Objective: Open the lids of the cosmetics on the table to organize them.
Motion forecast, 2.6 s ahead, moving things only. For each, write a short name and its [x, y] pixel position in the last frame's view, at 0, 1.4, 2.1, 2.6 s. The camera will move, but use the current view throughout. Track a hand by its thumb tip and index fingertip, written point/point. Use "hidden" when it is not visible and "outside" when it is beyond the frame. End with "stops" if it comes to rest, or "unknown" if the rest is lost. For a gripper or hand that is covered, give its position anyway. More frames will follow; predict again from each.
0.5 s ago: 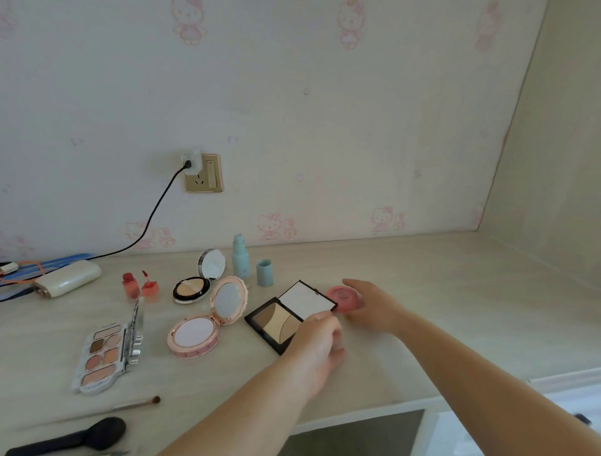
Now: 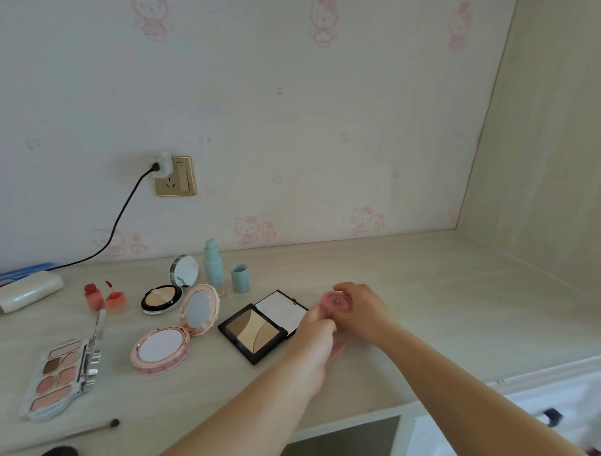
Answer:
round pink blush compact: [336, 302] [365, 313] [353, 304] [349, 304]
left hand: [333, 328]/[342, 303] [334, 316]/[350, 315] [340, 322]/[348, 297] [336, 321]/[347, 305]
right hand: [327, 310]/[332, 285] [400, 291]/[384, 295] [383, 285]/[373, 292] [375, 286]/[372, 276]

